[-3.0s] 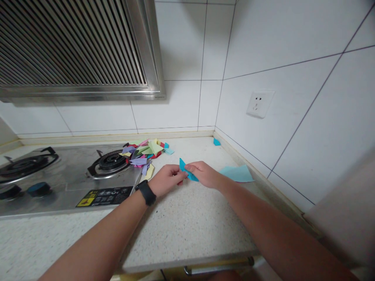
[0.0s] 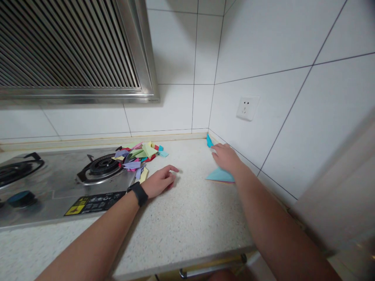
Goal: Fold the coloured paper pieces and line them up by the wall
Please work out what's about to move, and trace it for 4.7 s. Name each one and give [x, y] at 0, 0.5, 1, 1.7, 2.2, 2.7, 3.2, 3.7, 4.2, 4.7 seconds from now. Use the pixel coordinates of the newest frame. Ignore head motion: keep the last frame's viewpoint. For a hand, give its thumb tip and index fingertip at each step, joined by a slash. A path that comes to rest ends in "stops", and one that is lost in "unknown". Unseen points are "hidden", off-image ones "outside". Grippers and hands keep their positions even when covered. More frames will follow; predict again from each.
turquoise folded paper boat: [210, 142] [219, 153] stops
lavender folded paper boat: [132, 165] [132, 165] [132, 165] [132, 165] [132, 165] [132, 165] [134, 164] [166, 167] [173, 169] [175, 171]
left hand: [177, 176]/[179, 173] [178, 181]/[181, 182] [178, 182]/[181, 184] [177, 184]/[180, 186] [174, 180]/[176, 183] [134, 164]/[137, 158] [135, 167]/[135, 161] [165, 171]/[169, 163] [177, 175]/[178, 168] [175, 169]/[175, 173]
right hand: [213, 153]/[211, 149] [214, 158]/[222, 159] [217, 160]/[222, 158] [214, 157]/[219, 155] [178, 183]/[175, 177] [185, 176]/[181, 172] [186, 175]/[183, 173] [182, 171]/[180, 167] [180, 170]/[181, 171] [181, 170]/[182, 172]

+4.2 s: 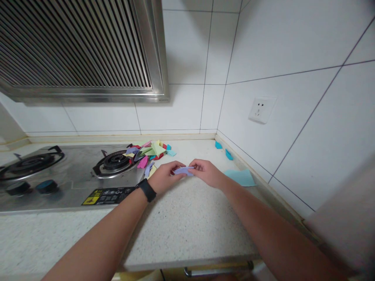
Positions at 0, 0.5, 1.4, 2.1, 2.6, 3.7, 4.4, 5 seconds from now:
lavender folded paper boat: [184, 170] [186, 172] [188, 175] [184, 167] [185, 170] [184, 173] [182, 168] [203, 143]
left hand: [185, 176]/[186, 168] [184, 169]/[183, 173] [183, 170]/[181, 177] [182, 166]/[180, 166] [184, 169]/[182, 175] [185, 175]/[179, 181] [182, 167]/[180, 176] [178, 159]/[184, 168]
right hand: [188, 171]/[189, 171] [189, 170]/[190, 172] [192, 174]/[195, 176] [188, 171]/[189, 170] [187, 176]/[188, 169] [187, 173]/[190, 176] [190, 175]/[188, 173] [209, 150]/[209, 149]

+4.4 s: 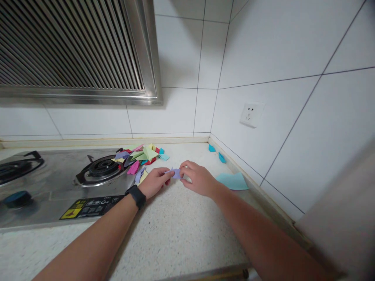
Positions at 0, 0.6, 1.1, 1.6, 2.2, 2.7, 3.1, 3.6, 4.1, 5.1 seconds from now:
lavender folded paper boat: [175, 173] [197, 147] [211, 144] [211, 148] [209, 149] [211, 149] stops
light green paper plane: [150, 153] [150, 153] [150, 153] [150, 153] [150, 153] [150, 153] [150, 153] [150, 153] [151, 150] [172, 160]
left hand: [176, 172]/[173, 182] [172, 164]/[177, 173] [174, 166]/[178, 176] [175, 171]/[178, 178] [175, 171]/[178, 178] [175, 172]/[179, 179] [179, 181]/[179, 187] [151, 161]/[150, 155] [152, 162]/[152, 155] [160, 160]/[159, 161]
right hand: [184, 181]/[182, 178] [203, 153]/[204, 153] [213, 147]/[214, 145] [213, 149]/[213, 147] [212, 150]/[210, 148] [188, 146]/[183, 142] [181, 171]/[178, 167] [180, 175]/[177, 171] [179, 176]/[177, 169] [187, 156]/[185, 158]

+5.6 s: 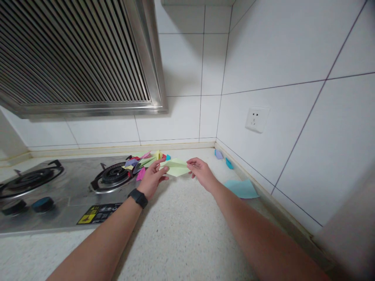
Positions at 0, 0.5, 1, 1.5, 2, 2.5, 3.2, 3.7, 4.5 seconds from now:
light green paper plane: [176, 167] [175, 170] [174, 170] [173, 169] [170, 166] [173, 170] [178, 167] [180, 182] [176, 166]
left hand: [168, 168]/[166, 159] [167, 167]/[168, 164] [172, 172]/[174, 167] [170, 169]/[172, 166] [167, 168]/[168, 165] [172, 173]/[173, 171] [176, 177]/[176, 178] [172, 177]/[173, 170] [168, 169]/[169, 179]
right hand: [188, 165]/[187, 164] [186, 169]/[184, 174] [185, 168]/[185, 173] [184, 167]/[187, 175] [184, 173]/[185, 173] [182, 177]/[183, 179] [180, 181]/[180, 177] [186, 175]/[185, 168] [183, 172]/[186, 180]

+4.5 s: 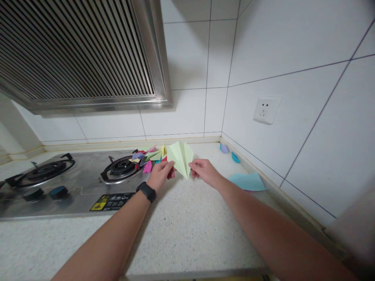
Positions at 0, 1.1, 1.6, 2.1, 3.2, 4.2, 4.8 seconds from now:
light green paper plane: [182, 158] [181, 161] [180, 162] [182, 164] [184, 162] [185, 168] [186, 166]
left hand: [174, 161]/[175, 171] [183, 170]/[181, 180] [183, 170]/[180, 178] [183, 171]/[181, 180] [179, 167]/[172, 164] [179, 166]/[177, 169] [179, 166]/[177, 170]
right hand: [189, 164]/[193, 172] [187, 165]/[192, 168] [192, 163]/[194, 158] [189, 170]/[182, 169] [191, 160]/[190, 160] [190, 168]/[188, 165] [194, 168]/[187, 165]

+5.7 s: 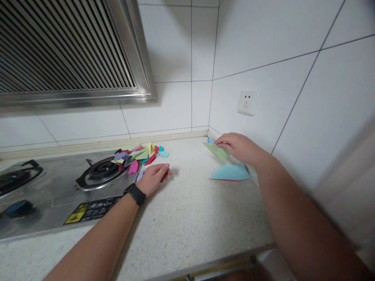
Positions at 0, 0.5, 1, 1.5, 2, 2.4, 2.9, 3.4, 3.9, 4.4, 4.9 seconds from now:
light green paper plane: [217, 151] [222, 165] [224, 170] [227, 175] [229, 177] [227, 179] [229, 181] [226, 179] [224, 180] stops
left hand: [169, 165]/[171, 176] [170, 167]/[172, 178] [172, 168]/[172, 179] [173, 169]/[172, 180] [173, 171]/[172, 181] [174, 171]/[173, 182] [174, 172]/[173, 183] [175, 174]/[173, 184] [175, 175]/[173, 184] [155, 166]/[154, 163] [157, 169]/[154, 167]
right hand: [218, 144]/[212, 147] [220, 156]/[216, 161] [223, 160]/[219, 164] [228, 166]/[223, 169] [231, 168]/[225, 169] [225, 175]/[217, 173] [226, 179]/[221, 179] [224, 177]/[221, 177] [225, 177]/[220, 177] [208, 168]/[207, 171] [205, 170]/[205, 174]

